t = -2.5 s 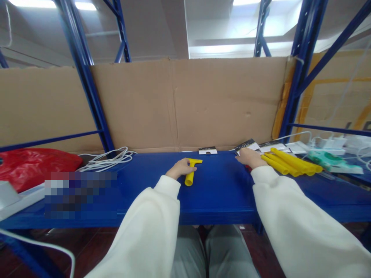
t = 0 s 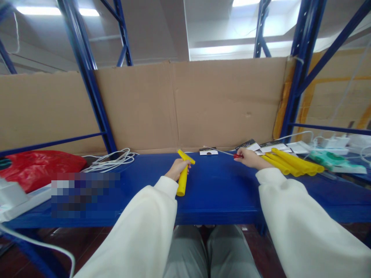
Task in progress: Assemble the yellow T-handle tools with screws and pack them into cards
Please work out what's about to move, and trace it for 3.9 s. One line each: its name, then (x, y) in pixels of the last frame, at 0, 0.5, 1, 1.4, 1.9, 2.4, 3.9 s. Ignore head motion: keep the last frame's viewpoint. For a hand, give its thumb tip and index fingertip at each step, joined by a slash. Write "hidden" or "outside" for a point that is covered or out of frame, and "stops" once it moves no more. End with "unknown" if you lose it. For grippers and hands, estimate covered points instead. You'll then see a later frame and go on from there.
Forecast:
red-handled screwdriver: (234, 155) (230, 158) (228, 159) (228, 158) (225, 160) (221, 163) (220, 165)
left hand: (192, 163)/(191, 163) (194, 167)/(194, 162) (193, 167)/(183, 154) (191, 161)/(187, 153) (188, 158)/(192, 159) (189, 159)/(192, 160) (192, 163)/(192, 163)
right hand: (236, 158)/(236, 157) (233, 160)/(235, 159) (232, 162)/(234, 160) (232, 162)/(235, 160) (230, 163)/(233, 161) (226, 166)/(230, 164) (226, 168)/(229, 165)

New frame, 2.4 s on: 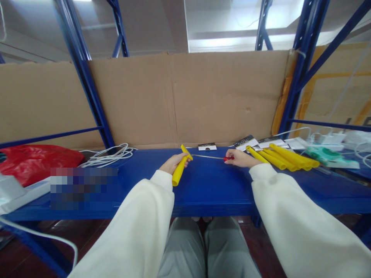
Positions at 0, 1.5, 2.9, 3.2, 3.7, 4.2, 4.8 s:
left hand: (187, 154)/(190, 155) (190, 158)/(191, 158) (190, 164)/(191, 163) stops

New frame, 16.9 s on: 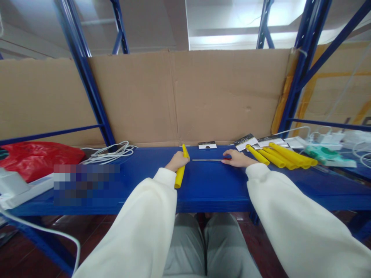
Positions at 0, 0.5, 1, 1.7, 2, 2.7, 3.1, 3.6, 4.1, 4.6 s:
left hand: (188, 161)/(189, 161) (189, 159)/(191, 160) (189, 159)/(191, 159) (188, 159)/(190, 159) (189, 160)/(190, 159) (190, 160)/(192, 160) (192, 160)/(193, 159) (192, 153)/(193, 153) (188, 151)/(191, 151) (187, 151)/(190, 151)
right hand: (222, 160)/(222, 157) (192, 155)/(190, 156) (193, 154)/(191, 155) (221, 152)/(220, 154) (221, 152)/(220, 153) (217, 150)/(216, 149) (216, 149)/(215, 149) (210, 148)/(210, 149) (207, 155)/(202, 158) (204, 156)/(197, 160)

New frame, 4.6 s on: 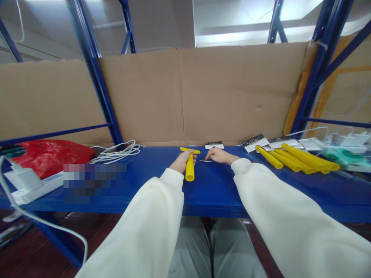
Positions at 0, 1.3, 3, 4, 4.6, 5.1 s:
red-handled screwdriver: (208, 161) (208, 161) (227, 152) (226, 151) (226, 154) (225, 155)
right hand: (211, 156)/(203, 161) (224, 150)/(215, 148) (232, 154)/(233, 153) (232, 153)/(233, 152) (231, 157)/(231, 158) (230, 158)/(230, 160)

